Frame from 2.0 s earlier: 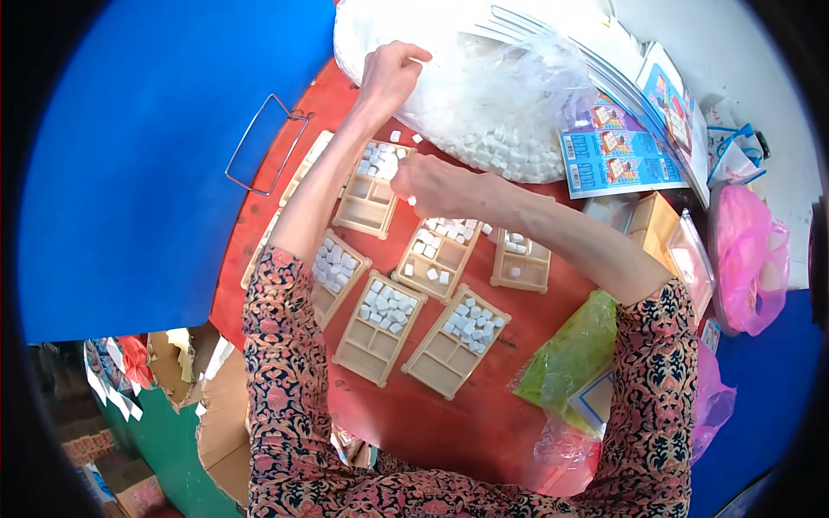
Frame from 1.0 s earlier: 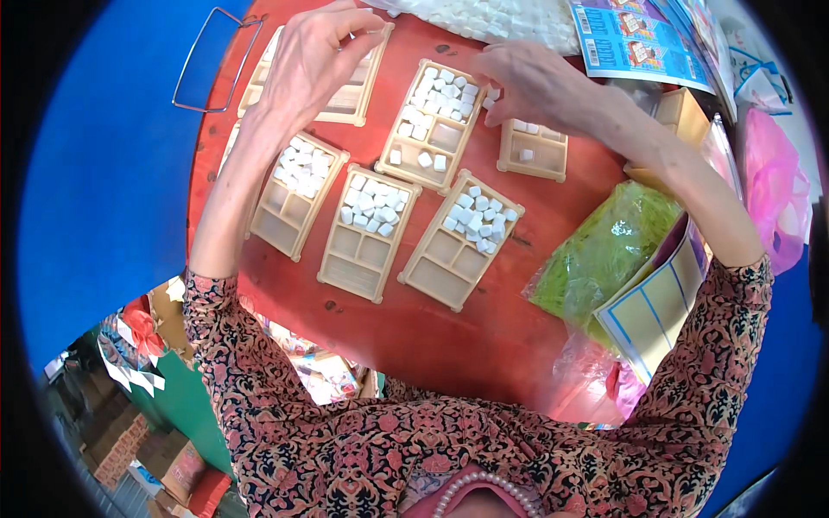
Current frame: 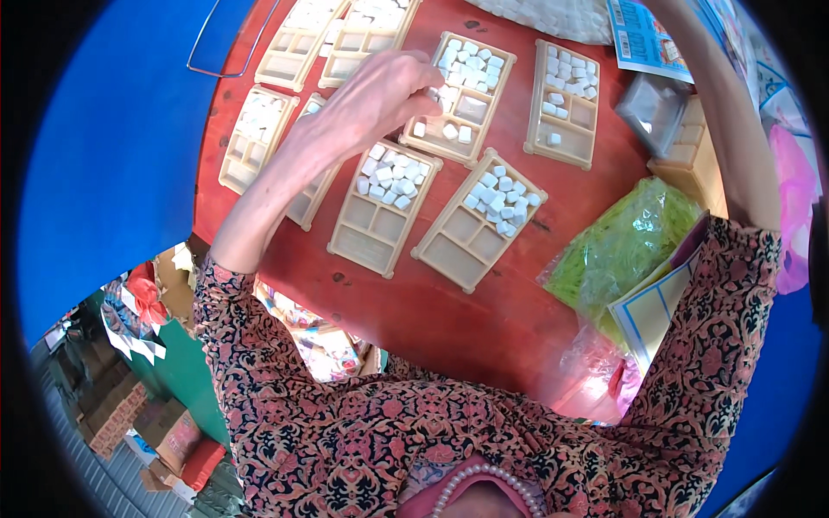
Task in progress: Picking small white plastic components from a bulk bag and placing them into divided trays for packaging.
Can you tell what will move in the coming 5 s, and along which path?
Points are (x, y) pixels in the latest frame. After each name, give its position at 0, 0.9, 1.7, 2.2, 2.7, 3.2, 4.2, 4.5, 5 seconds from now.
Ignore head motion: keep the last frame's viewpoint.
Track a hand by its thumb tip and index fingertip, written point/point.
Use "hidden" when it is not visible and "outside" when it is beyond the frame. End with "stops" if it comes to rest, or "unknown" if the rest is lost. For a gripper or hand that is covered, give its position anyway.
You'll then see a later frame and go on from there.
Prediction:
small white plastic piece: (553, 139) (553, 139) (553, 139) (535, 145) hidden hidden hidden hidden hidden
left hand: (433, 102)/(422, 91) (424, 97)/(425, 91) (422, 97)/(433, 89) (425, 109)/(431, 103) (426, 93)/(433, 90) (505, 78)/(499, 74) (559, 69)/(558, 61) (557, 78)/(554, 66) (569, 82)/(561, 71)

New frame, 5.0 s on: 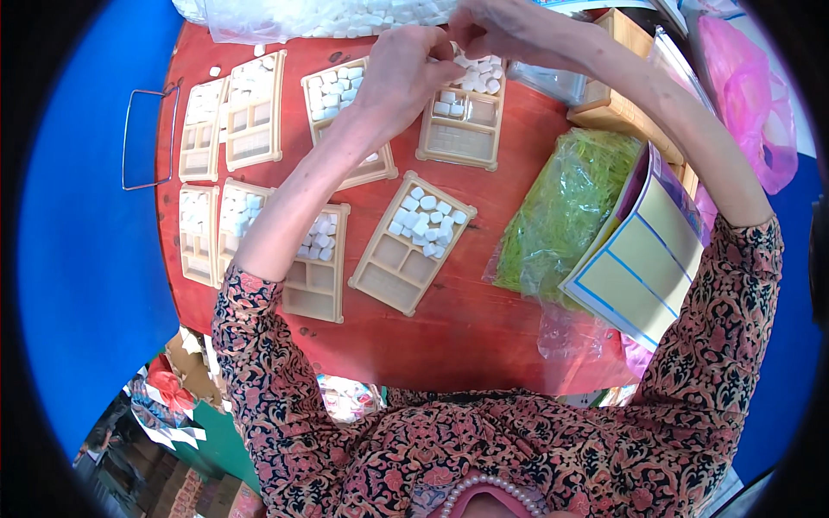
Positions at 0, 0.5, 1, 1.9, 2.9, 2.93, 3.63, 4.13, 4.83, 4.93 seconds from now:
left hand: (457, 69)/(447, 61) (445, 60)/(440, 56) (442, 33)/(442, 31) (450, 50)/(450, 41) (332, 126)/(332, 121) (337, 132)/(334, 128) (349, 127)/(343, 126) (249, 124)/(259, 109) (247, 138)/(248, 127) (250, 132)/(250, 117)
right hand: (474, 53)/(473, 51) (473, 34)/(479, 30) (470, 52)/(471, 47) (467, 51)/(462, 49) (415, 116)/(407, 108) (407, 128)/(398, 122) (387, 145)/(376, 142) (387, 121)/(385, 116) (398, 153)/(382, 154) (400, 151)/(387, 152)

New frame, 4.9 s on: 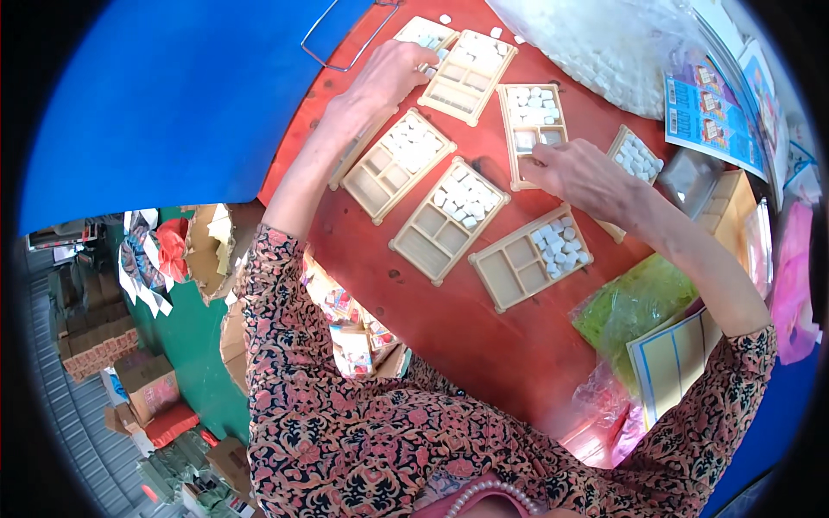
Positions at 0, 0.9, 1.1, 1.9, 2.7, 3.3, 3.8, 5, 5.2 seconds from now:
small white plastic piece: hidden (537, 175) (537, 170) (607, 8) hidden hidden hidden hidden hidden
left hand: (423, 72)/(429, 59) (456, 54)/(457, 53) (454, 46)/(456, 48) (579, 0)/(581, 2) outside (438, 3)/outside (475, 36)/(478, 28) (456, 49)/(483, 38) (458, 47)/(481, 40)
right hand: (550, 173)/(539, 167) (556, 165)/(553, 161) (553, 165)/(553, 166) (602, 12)/(588, 10) outside (501, 18)/(495, 19) (492, 18)/(485, 12) (493, 35)/(495, 34) (488, 36)/(494, 39)

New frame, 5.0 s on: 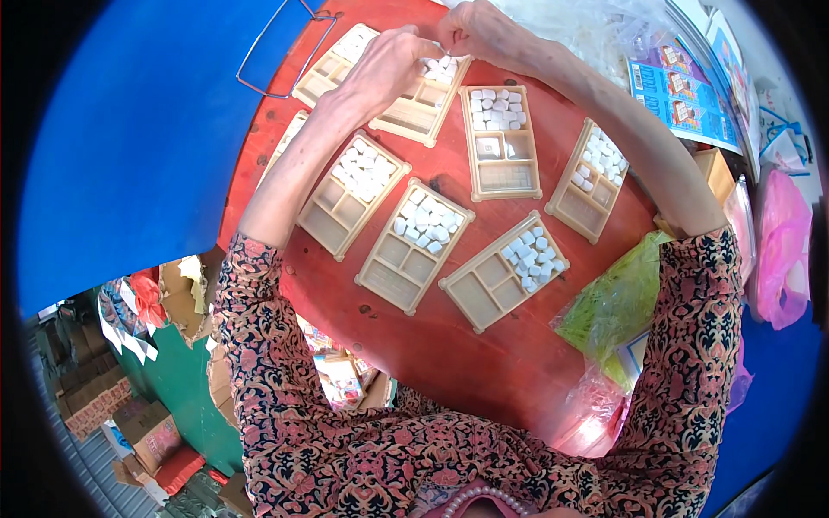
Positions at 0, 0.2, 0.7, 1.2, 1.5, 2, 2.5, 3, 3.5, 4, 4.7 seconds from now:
left hand: (413, 66)/(438, 53) (415, 64)/(437, 54) (424, 55)/(442, 45) (395, 69)/(417, 57) (394, 66)/(415, 53) (409, 74)/(420, 68) (406, 77)/(415, 66) (475, 112)/(486, 109) (475, 106)/(490, 104) (476, 111)/(496, 106) (480, 105)/(497, 98)
right hand: (449, 49)/(451, 47) (444, 50)/(450, 52) (465, 39)/(470, 45) (437, 24)/(445, 31) (441, 31)/(448, 36) (466, 47)/(470, 52) (483, 62)/(475, 60) (526, 93)/(529, 92) (539, 103)/(541, 102) (524, 115)/(523, 110) (549, 91)/(546, 86)

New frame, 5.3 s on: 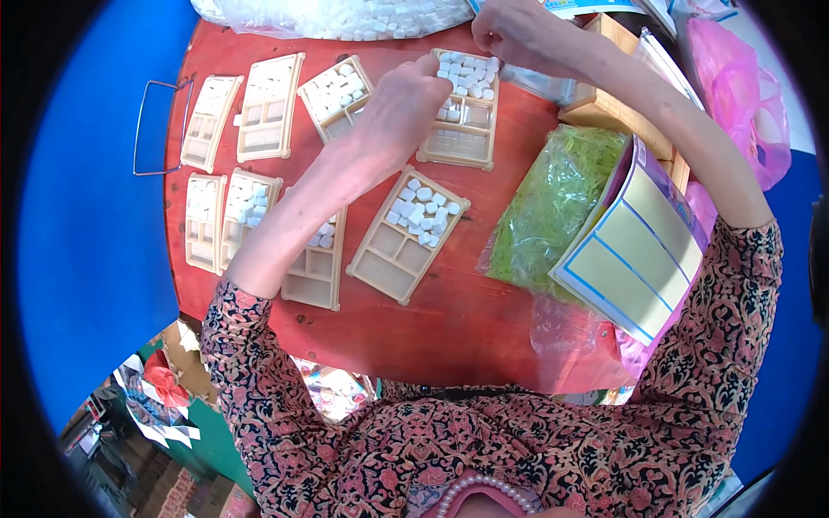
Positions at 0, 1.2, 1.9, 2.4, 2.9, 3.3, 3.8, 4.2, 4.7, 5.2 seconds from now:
left hand: (436, 98)/(443, 88) (411, 92)/(416, 80) (425, 58)/(428, 49) (434, 86)/(430, 81) (397, 111)/(396, 105) (422, 121)/(450, 117) (417, 225)/(421, 218) (424, 223)/(423, 216) (414, 220)/(413, 213) (410, 213)/(414, 204)
right hand: (498, 42)/(495, 37) (468, 50)/(464, 45) (469, 52)/(466, 45) (473, 80)/(476, 72) (433, 101)/(435, 93) (471, 51)/(469, 47) (449, 215)/(442, 210) (453, 212)/(445, 210) (440, 207)/(434, 196) (444, 218)/(438, 208)

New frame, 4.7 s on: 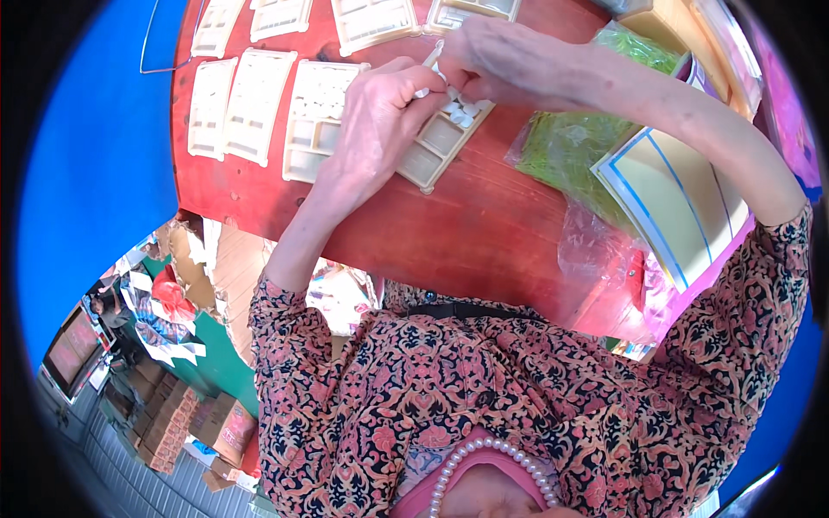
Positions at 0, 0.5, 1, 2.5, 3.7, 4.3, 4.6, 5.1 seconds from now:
beige divided tray with white pieces: (431, 117) (435, 123) (438, 129) (449, 130) (442, 136) (433, 142) stops
left hand: (436, 97)/(435, 89) (432, 91)/(437, 83) (433, 97)/(438, 92) (479, 93)/(477, 77) (472, 112)/(466, 104) (440, 92)/(446, 92) (310, 84)/(342, 72) (281, 129)/(284, 116)
right hand: (467, 86)/(461, 73) (470, 96)/(464, 82) (471, 109)/(471, 95) (484, 92)/(493, 90) (469, 84)/(480, 78) (469, 79)/(474, 71) (458, 91)/(461, 82) (412, 66)/(414, 51)

